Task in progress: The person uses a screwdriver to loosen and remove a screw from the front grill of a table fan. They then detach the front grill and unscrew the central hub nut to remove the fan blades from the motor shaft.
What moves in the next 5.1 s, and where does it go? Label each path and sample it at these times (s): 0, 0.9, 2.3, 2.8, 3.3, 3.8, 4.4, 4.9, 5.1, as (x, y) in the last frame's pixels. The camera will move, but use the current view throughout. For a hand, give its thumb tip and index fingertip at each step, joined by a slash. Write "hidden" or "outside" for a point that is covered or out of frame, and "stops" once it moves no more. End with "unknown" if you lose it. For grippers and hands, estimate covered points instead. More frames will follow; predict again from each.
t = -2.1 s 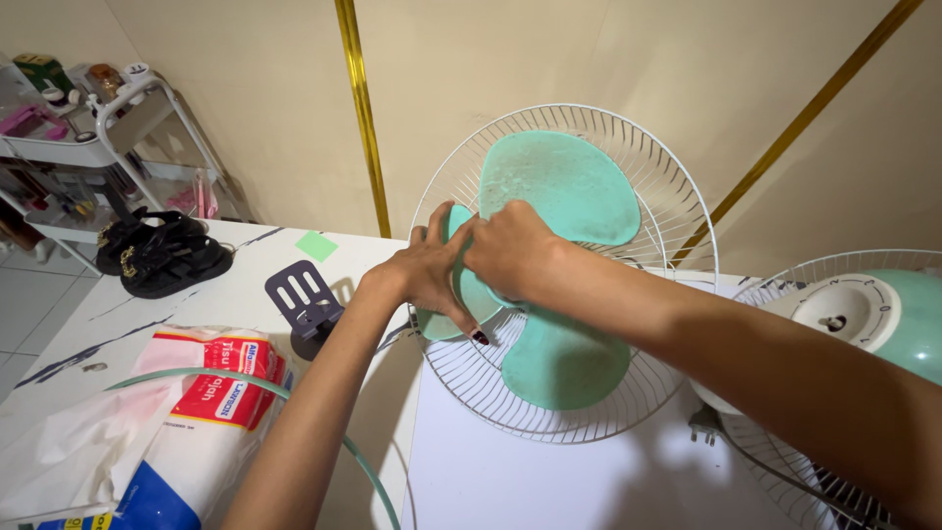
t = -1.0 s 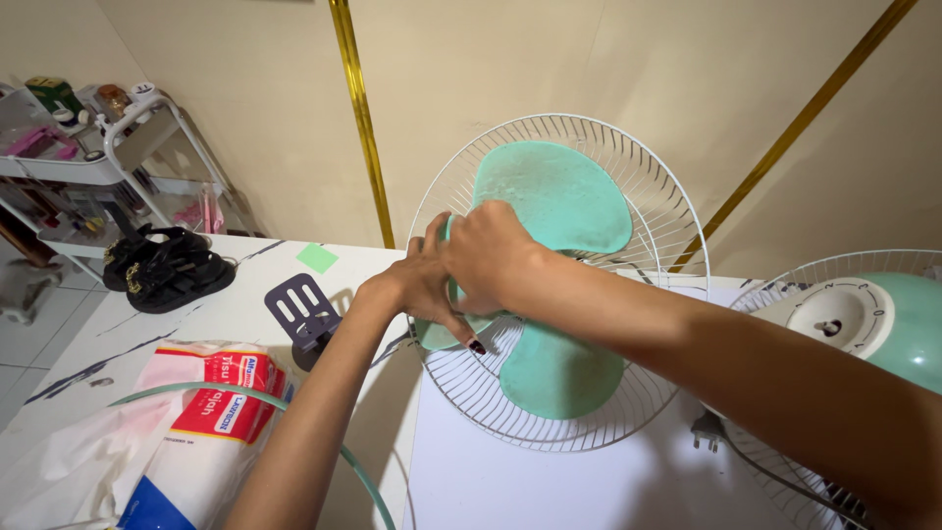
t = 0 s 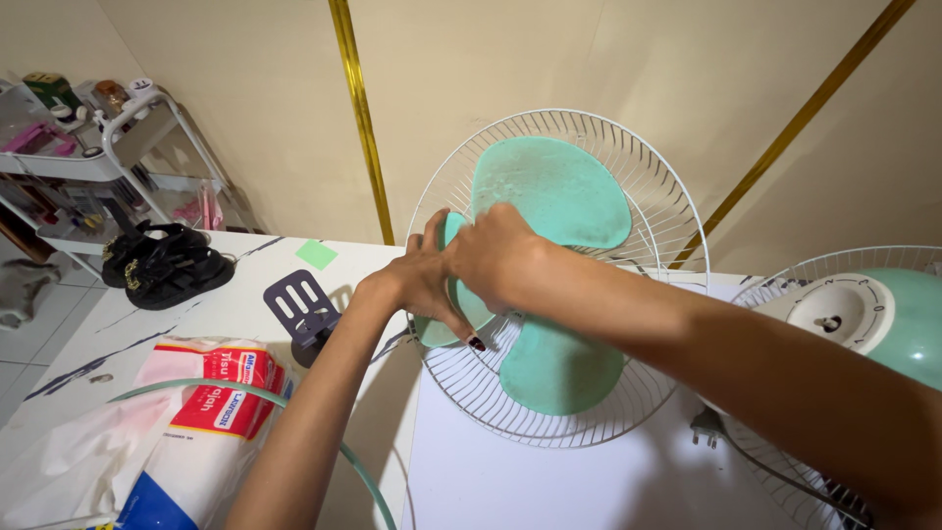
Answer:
white round plastic hub nut: hidden hidden (525, 317) (635, 458) (647, 441) stops
left hand: (459, 349)/(475, 236) (459, 350)/(471, 232) (459, 344)/(472, 241) (476, 344)/(469, 234) (517, 331)/(477, 206) (527, 312)/(478, 210) (505, 331)/(537, 259) (520, 315)/(520, 250) (520, 317)/(502, 233)
right hand: (489, 298)/(483, 263) (479, 283)/(498, 268) (537, 340)/(536, 310) (637, 487)/(643, 462) (655, 442)/(669, 424) (695, 261)/(729, 200) (698, 253)/(694, 214) (697, 257)/(694, 217) (680, 291)/(681, 252)

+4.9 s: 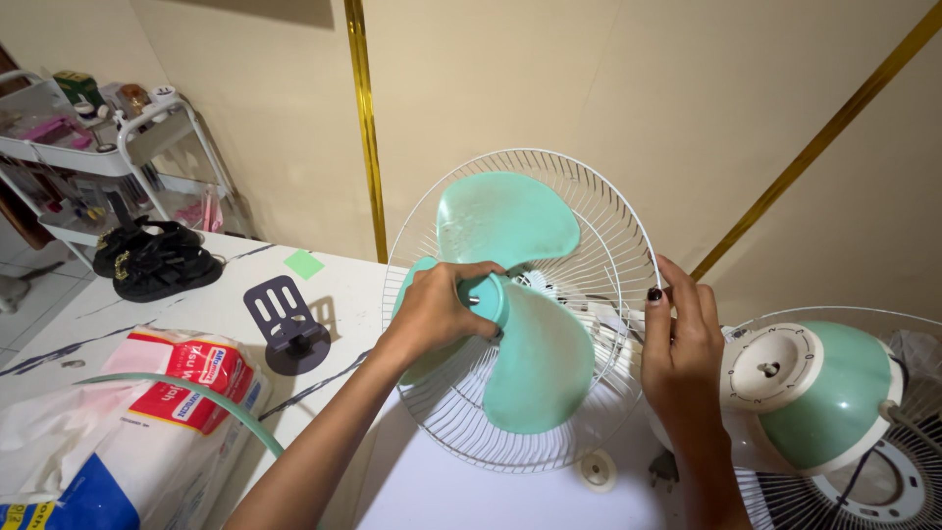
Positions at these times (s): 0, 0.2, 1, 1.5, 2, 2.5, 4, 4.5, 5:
left hand: (492, 339)/(499, 277) (492, 341)/(483, 259) (439, 272)/(431, 220) (461, 222)/(458, 220) (414, 244)/(424, 262) (407, 311)/(421, 306) (345, 314)/(398, 301) (349, 321)/(388, 317) (370, 320)/(402, 318)
right hand: (661, 297)/(661, 259) (640, 328)/(643, 291) (527, 167)/(529, 166) (558, 404)/(579, 399) (589, 267)/(590, 278) (528, 178)/(535, 180) (500, 179)/(503, 158) (573, 338)/(580, 341) (578, 257)/(575, 268)

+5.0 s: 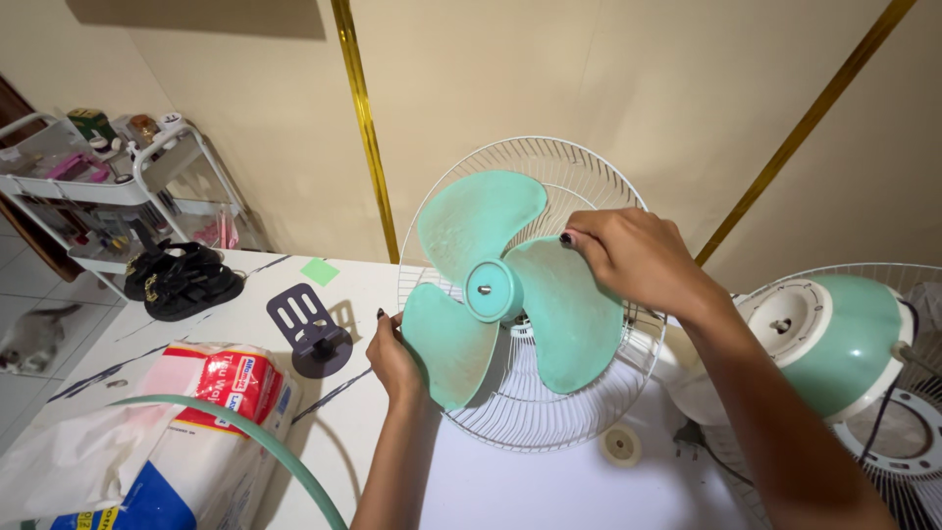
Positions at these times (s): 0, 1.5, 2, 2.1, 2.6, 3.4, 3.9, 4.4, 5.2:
left hand: (383, 318)/(414, 314) (427, 296)/(444, 336) (462, 296)/(469, 281) (432, 231)/(433, 214) (418, 227)/(424, 270) (618, 303)/(562, 340) (448, 375)/(452, 393) (418, 316)/(433, 324) (329, 330)/(361, 315)
right hand: (576, 237)/(574, 248) (673, 327)/(667, 295) (648, 376)/(642, 361) (621, 380)/(615, 359) (634, 382)/(626, 362) (708, 439)/(710, 416) (664, 336)/(659, 304) (571, 235)/(562, 189) (583, 248)/(607, 268)

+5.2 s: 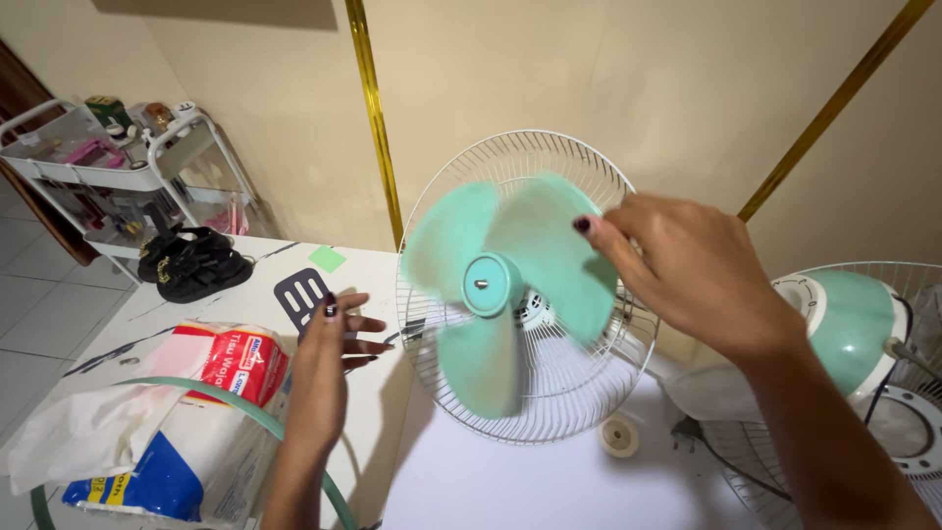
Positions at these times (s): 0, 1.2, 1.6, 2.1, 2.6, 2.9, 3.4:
left hand: (331, 312)/(363, 299) (387, 330)/(412, 323) (381, 329)/(405, 318) (442, 361)/(444, 358) (424, 348)/(445, 354) (413, 369)/(435, 373) (421, 383)/(441, 382)
right hand: (581, 236)/(605, 258) (504, 255)/(546, 242) (575, 244)/(583, 272) (591, 231)/(587, 217) (600, 251)/(593, 230) (604, 259)/(597, 240) (598, 257)/(594, 241)

